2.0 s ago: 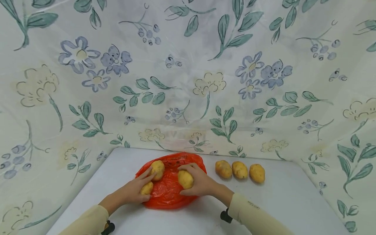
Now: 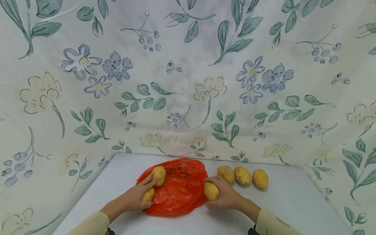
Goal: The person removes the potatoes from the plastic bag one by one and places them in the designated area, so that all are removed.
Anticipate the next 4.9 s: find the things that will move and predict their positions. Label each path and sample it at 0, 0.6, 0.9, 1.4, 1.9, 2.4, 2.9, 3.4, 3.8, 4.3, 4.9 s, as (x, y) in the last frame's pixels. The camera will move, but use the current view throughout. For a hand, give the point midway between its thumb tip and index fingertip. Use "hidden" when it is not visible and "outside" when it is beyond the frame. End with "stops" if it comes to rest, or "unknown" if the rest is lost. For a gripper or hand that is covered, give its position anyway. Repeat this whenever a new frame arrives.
large yellow potato: (211, 191) (215, 192) (218, 191) (221, 191) (226, 193) (228, 196) stops
right hand: (195, 190) (198, 190) (201, 190) (204, 189) (211, 190) (214, 191) (215, 193) (214, 193) (215, 193) (226, 187) (246, 182)

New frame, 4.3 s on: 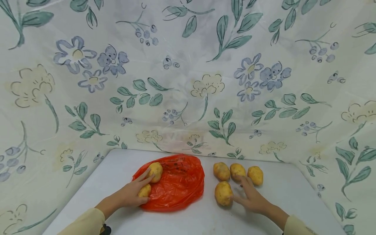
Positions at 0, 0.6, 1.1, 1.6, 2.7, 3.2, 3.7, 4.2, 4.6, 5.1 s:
yellow oval potato: (155, 172) (155, 172) (155, 172) (155, 172) (155, 172) (155, 172) (162, 175) stops
red plastic bag: (171, 183) (171, 183) (171, 183) (171, 183) (171, 183) (171, 183) (178, 188) stops
right hand: (222, 183) (241, 179) (245, 179) (249, 176) (239, 175) (234, 176) (226, 174) (212, 171) (200, 169) (190, 164)

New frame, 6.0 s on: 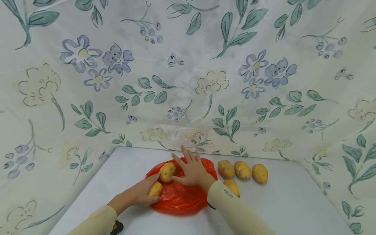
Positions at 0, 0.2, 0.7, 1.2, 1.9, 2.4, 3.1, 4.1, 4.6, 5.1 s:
yellow oval potato: (167, 172) (167, 172) (167, 172) (167, 172) (166, 173) (168, 174) (174, 176) (179, 176) stops
smooth yellow potato: (155, 190) (155, 190) (155, 190) (155, 190) (156, 190) (156, 190) (156, 189) (152, 192) (159, 183) (160, 185)
left hand: (153, 184) (153, 184) (153, 184) (153, 184) (153, 185) (153, 185) (153, 185) (146, 191) (152, 184) (148, 188)

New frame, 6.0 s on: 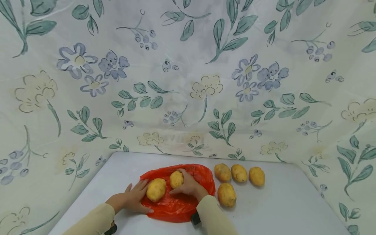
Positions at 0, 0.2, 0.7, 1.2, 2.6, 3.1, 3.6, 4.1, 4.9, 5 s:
yellow oval potato: (177, 180) (177, 180) (176, 180) (175, 174) (201, 167) (219, 170) (233, 173) (242, 178) (244, 183) (244, 185)
right hand: (164, 179) (164, 179) (163, 180) (163, 175) (187, 165) (204, 167) (217, 169) (226, 174) (229, 179) (230, 180)

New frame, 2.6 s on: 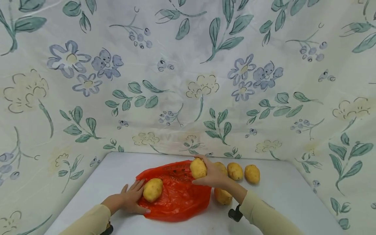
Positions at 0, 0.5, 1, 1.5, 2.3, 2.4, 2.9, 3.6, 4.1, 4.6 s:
yellow oval potato: (198, 168) (216, 171) (230, 173) (239, 178) (242, 183) (241, 185) (242, 187) (240, 190) stops
right hand: (183, 167) (201, 168) (213, 170) (223, 175) (226, 180) (226, 180) (227, 184) (224, 186) (231, 186) (250, 169)

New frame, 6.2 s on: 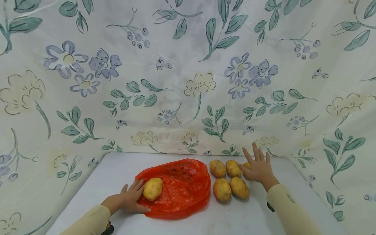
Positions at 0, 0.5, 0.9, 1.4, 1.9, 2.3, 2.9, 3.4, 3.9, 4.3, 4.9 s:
right hand: (231, 156) (215, 152) (201, 152) (187, 153) (174, 159) unknown

